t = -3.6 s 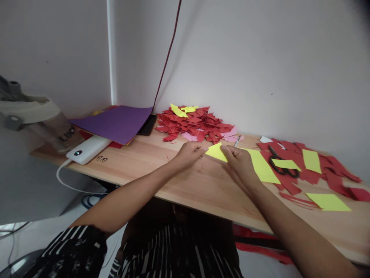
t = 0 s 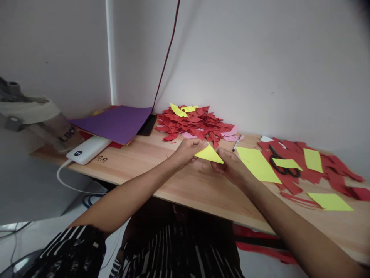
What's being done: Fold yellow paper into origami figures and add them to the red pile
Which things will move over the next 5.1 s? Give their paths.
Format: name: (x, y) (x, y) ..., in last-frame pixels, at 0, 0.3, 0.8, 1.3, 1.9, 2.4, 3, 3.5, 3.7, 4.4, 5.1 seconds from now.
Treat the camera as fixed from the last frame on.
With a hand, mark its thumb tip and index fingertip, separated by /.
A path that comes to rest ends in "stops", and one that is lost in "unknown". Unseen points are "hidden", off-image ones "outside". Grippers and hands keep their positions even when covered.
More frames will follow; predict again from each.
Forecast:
folded yellow paper: (209, 154) (209, 154) (209, 160) (212, 159) (201, 151) (198, 148) (202, 148) (205, 149) stops
left hand: (210, 144)/(203, 152) (211, 144)/(204, 152) (213, 148)/(205, 157) (212, 146)/(202, 162) (205, 152)/(204, 154) (204, 150)/(205, 147) (205, 153)/(209, 150) (205, 150)/(210, 150) (205, 150)/(209, 151) (212, 155)/(215, 153) (210, 155)/(212, 156)
right hand: (217, 150)/(215, 162) (215, 151)/(214, 163) (209, 157)/(211, 150) (215, 151)/(216, 156) (213, 157)/(205, 154) (209, 159)/(203, 156) (208, 157)/(206, 157) (212, 152)/(213, 157) (213, 151)/(214, 157) stops

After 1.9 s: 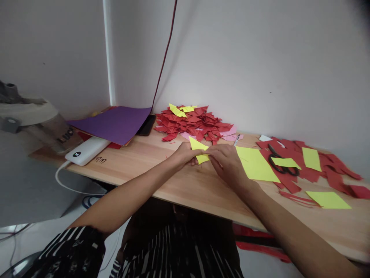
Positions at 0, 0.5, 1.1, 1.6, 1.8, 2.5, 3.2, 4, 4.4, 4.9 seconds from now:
folded yellow paper: (200, 151) (197, 148) (201, 148) (204, 149) (204, 149) (206, 149) (205, 149) (204, 150) (205, 152) (207, 154)
left hand: (204, 152)/(204, 154) (203, 150)/(204, 147) (205, 153)/(208, 150) (204, 151)/(209, 150) (205, 150)/(208, 151) (211, 155)/(214, 153) (209, 155)/(211, 156) (210, 156)/(211, 156) stops
right hand: (212, 157)/(204, 154) (208, 159)/(202, 156) (207, 157)/(205, 157) (211, 152)/(212, 157) (212, 151)/(213, 157) (215, 151)/(216, 157) (213, 151)/(215, 156) (214, 151)/(212, 153) (212, 151)/(213, 155) (210, 151)/(215, 158)

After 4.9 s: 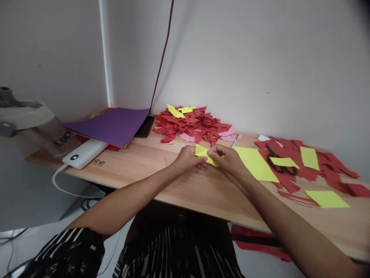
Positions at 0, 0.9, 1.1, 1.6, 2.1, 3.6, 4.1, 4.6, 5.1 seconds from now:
left hand: (208, 159)/(208, 159) (206, 153)/(205, 156) (206, 153)/(204, 157) (207, 154)/(207, 157) (204, 154)/(206, 157) (204, 150)/(200, 154) (204, 149)/(199, 153) (199, 141)/(200, 141) (202, 157)/(201, 154)
right hand: (209, 152)/(214, 159) (210, 156)/(211, 158) (209, 157)/(210, 160) (207, 157)/(211, 162) (212, 158)/(214, 162) (209, 156)/(215, 162) (216, 158)/(220, 164) stops

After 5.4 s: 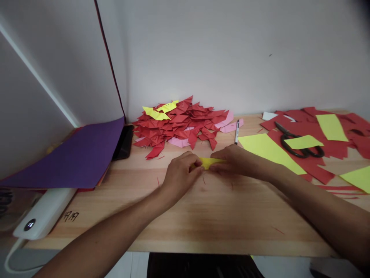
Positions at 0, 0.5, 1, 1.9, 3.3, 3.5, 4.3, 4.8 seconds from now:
folded yellow paper: (208, 162) (202, 158) (199, 160) (198, 161) (203, 163) stops
left hand: (202, 168)/(200, 170) (198, 165)/(197, 168) (200, 171)/(199, 174) (190, 178)/(194, 183) (198, 174)/(198, 172) stops
right hand: (211, 166)/(221, 171) (208, 163)/(207, 163) (206, 168)/(208, 172) (206, 169)/(211, 172) (215, 171)/(210, 170) (209, 173)/(209, 174) (209, 171)/(212, 176) (211, 172)/(212, 175)

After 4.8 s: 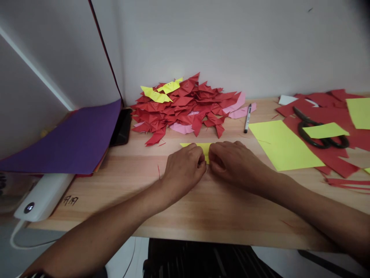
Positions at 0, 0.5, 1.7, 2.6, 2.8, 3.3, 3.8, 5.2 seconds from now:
folded yellow paper: (205, 151) (206, 151) (206, 150) (207, 150) (207, 150) (207, 151) (205, 151) (204, 164)
left hand: (201, 161)/(201, 163) (198, 161)/(205, 164) (203, 171)/(206, 166) (201, 171)/(202, 171) (200, 171)/(202, 172) (198, 168)/(200, 169) (196, 161)/(198, 156) (200, 173)/(203, 168)
right hand: (216, 161)/(217, 164) (219, 162)/(216, 163) (225, 172)/(209, 163) (221, 174)/(213, 169) (225, 175)/(214, 168) (222, 171)/(213, 167) (213, 159)/(210, 152) (217, 168)/(214, 169)

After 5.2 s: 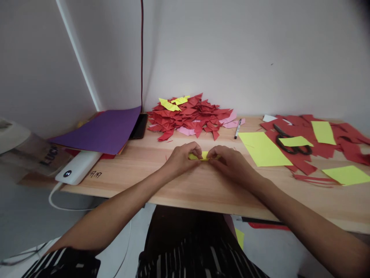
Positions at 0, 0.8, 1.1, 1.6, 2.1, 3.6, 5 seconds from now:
left hand: (199, 162)/(201, 158) (201, 156)/(198, 160) (203, 157)/(202, 162) (204, 158)/(200, 161) (204, 163)/(204, 165) (206, 164)/(204, 165) (201, 169)/(204, 167)
right hand: (212, 159)/(210, 160) (208, 162)/(209, 160) (210, 158)/(210, 157) (210, 159)/(211, 161) (210, 162)/(209, 166) (210, 163)/(214, 166) (218, 169)/(207, 161)

